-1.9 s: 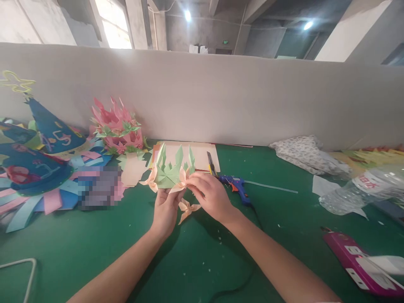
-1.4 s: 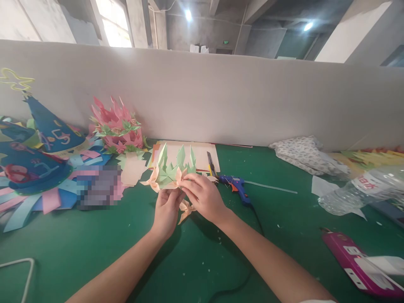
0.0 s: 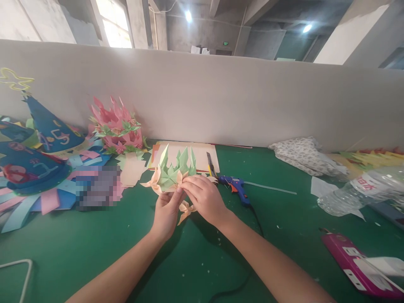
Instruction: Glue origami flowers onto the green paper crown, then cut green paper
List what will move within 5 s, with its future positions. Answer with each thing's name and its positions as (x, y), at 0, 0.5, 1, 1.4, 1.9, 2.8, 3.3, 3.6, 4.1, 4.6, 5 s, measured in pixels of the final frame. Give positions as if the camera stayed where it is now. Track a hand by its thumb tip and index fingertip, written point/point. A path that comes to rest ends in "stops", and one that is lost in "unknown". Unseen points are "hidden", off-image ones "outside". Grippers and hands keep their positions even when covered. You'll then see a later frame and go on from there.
blue hot glue gun: (236, 185) (236, 185) (236, 185) (236, 185) (236, 185) (234, 183) (235, 185) (236, 186) (244, 178) (238, 180) (222, 185)
peach origami flower: (180, 182) (180, 182) (181, 182) (181, 182) (181, 183) (164, 178) (154, 184) (159, 186) (155, 189) (155, 183) (155, 182)
left hand: (183, 188)/(183, 192) (184, 189)/(187, 190) (184, 188)/(187, 188) (184, 189)/(187, 189) (184, 189)/(189, 191) (165, 178)/(165, 179) (166, 180)/(165, 173) (181, 187)/(178, 177) (177, 185)/(177, 183) (178, 185)/(178, 186) (178, 185)/(180, 181)
right hand: (187, 188)/(178, 188) (187, 188)/(178, 189) (187, 188)/(179, 189) (187, 189)/(178, 189) (187, 189)/(179, 189) (233, 181)/(236, 186) (240, 191)/(248, 201) (238, 193)/(245, 199) (250, 188)/(251, 190) (237, 196)/(234, 194) (220, 198)/(223, 206)

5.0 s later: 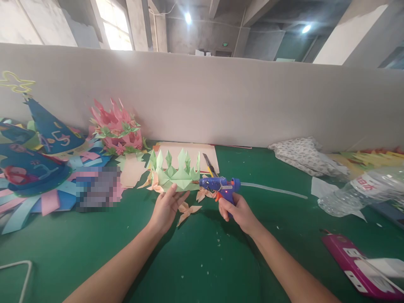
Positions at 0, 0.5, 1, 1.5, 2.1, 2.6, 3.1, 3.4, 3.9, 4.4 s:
blue hot glue gun: (220, 186) (212, 193) (212, 193) (211, 196) (212, 194) (217, 193) (213, 196) (230, 187) (243, 183) (243, 183)
peach origami flower: (154, 183) (157, 185) (158, 185) (156, 185) (163, 186) (161, 187) (157, 187) (155, 187) (149, 186) (147, 187)
left hand: (177, 186)/(179, 182) (180, 187)/(183, 185) (181, 188)/(185, 183) (180, 188)/(184, 181) (185, 191)/(188, 184) (184, 191)/(185, 182) (181, 189)/(184, 181) (179, 187)/(181, 180) (174, 185)/(173, 174) (173, 185)/(172, 174)
right hand: (219, 198)/(222, 207) (211, 205)/(210, 204) (210, 204)/(210, 204) (211, 206)/(209, 202) (211, 205)/(210, 201) (216, 202)/(213, 197) (213, 206)/(213, 202) (229, 196)/(227, 193) (241, 186)/(245, 194) (244, 185)/(251, 190)

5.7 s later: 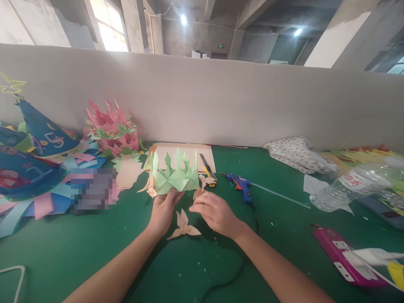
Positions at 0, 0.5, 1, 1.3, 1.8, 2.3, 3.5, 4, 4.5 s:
peach origami flower: (151, 188) (149, 189) (153, 188) (156, 190) stops
peach origami flower: (184, 228) (180, 226) (186, 188) stops
left hand: (176, 188)/(179, 181) (175, 188)/(178, 184) (177, 188)/(181, 185) (182, 192)/(185, 184) (184, 192)/(187, 184) (187, 194)/(186, 182) (188, 196)/(189, 189) (187, 195)/(190, 188) (187, 194)/(189, 185)
right hand: (200, 208)/(190, 211) (185, 230)/(180, 233) (191, 195)/(186, 197) (190, 191)/(184, 192) stops

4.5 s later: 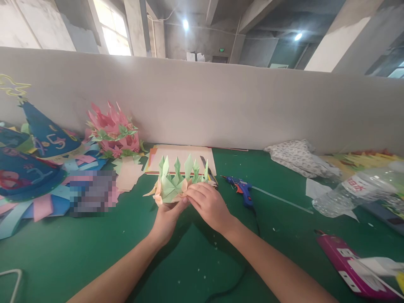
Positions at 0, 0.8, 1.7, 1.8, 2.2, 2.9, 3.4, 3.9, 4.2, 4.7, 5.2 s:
green paper crown: (180, 180) (183, 183) (186, 184) (184, 182) (183, 180) (180, 179) (171, 177) stops
blue hot glue gun: (242, 187) (242, 187) (242, 187) (242, 187) (242, 187) (242, 187) (242, 187) (242, 187) (245, 181) (240, 179) (240, 178)
peach origami flower: (158, 195) (164, 199) (167, 200) (164, 197) (156, 189) (153, 186) (150, 181) (148, 176) (147, 178) hidden hidden
peach origami flower: (184, 191) (192, 199) (194, 200) (191, 198) (187, 191) (179, 190) (162, 182) (170, 188) (169, 189) (155, 181) (153, 178)
left hand: (187, 198)/(190, 188) (193, 204)/(192, 192) (194, 204)/(192, 189) (192, 202)/(191, 188) (185, 194)/(189, 191) (179, 191)/(185, 188) (158, 182)/(164, 171) (186, 196)/(179, 177) (182, 193)/(182, 183) (168, 184)/(167, 172) (153, 180)/(163, 171)
right hand: (190, 196)/(183, 195) (201, 181)/(199, 183) (201, 186)/(200, 190) (200, 185)/(198, 185) (202, 184)/(200, 181) (216, 181)/(210, 179) (247, 187)/(256, 198) (241, 193)/(248, 196) (246, 187)/(249, 190) (237, 186)/(234, 187) (237, 187)/(232, 186)

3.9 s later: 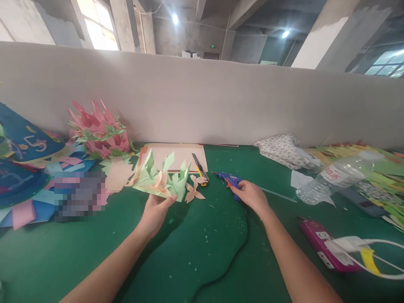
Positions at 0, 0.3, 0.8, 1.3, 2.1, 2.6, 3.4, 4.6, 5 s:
green paper crown: (161, 178) (163, 177) (162, 176) (163, 176) (168, 176) (164, 171) (167, 173) (169, 177) (166, 177)
blue hot glue gun: (232, 182) (235, 176) (230, 174) (229, 173) (232, 171) (233, 173) (205, 193) stops
peach origami flower: (160, 186) (158, 188) (143, 181) (142, 178) (149, 172) (144, 173) (153, 178) stops
left hand: (175, 194)/(169, 175) (171, 191)/(172, 181) (157, 183)/(157, 171) (142, 180)/(153, 170) (170, 190)/(164, 173) (168, 183)/(166, 169) (181, 188)/(174, 175) (181, 191)/(175, 179) (179, 191)/(172, 178)
right hand: (230, 187)/(237, 190) (235, 182)/(239, 184) (227, 181)/(224, 182) (227, 182)/(222, 181) (229, 181)/(228, 181) (232, 179)/(227, 183) (205, 202)/(204, 197) (206, 201)/(207, 200) (206, 203)/(209, 203)

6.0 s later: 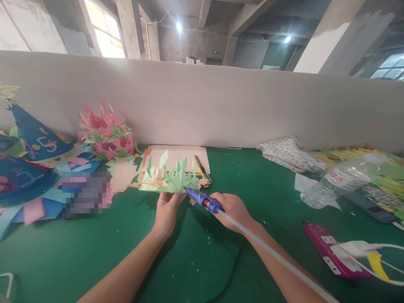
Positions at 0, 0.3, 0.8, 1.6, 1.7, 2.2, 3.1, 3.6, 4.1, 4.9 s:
blue hot glue gun: (205, 200) (212, 188) (231, 178) (231, 182) stops
peach origami flower: (156, 179) (154, 177) (147, 178) (149, 177) (148, 178) (147, 178) (149, 178) stops
peach origami flower: (194, 200) (194, 200) (194, 200) (194, 198) (195, 201) (197, 217) (185, 220) (183, 223) (180, 223) (182, 179)
left hand: (180, 190)/(175, 179) (179, 188)/(174, 178) (172, 185)/(164, 175) (174, 186)/(172, 179) (174, 186)/(172, 180) (173, 186)/(171, 181) (174, 187)/(173, 185) (174, 188)/(173, 184) (174, 187)/(173, 186) (177, 188)/(177, 181)
right hand: (210, 208)/(209, 202) (215, 196)/(213, 190) (230, 181)/(233, 189) (200, 198)/(196, 198) (202, 198)/(198, 198) (204, 207)/(198, 209) (195, 224)/(191, 219) (198, 217)/(190, 227) (186, 223)/(186, 228) (189, 181)/(185, 184)

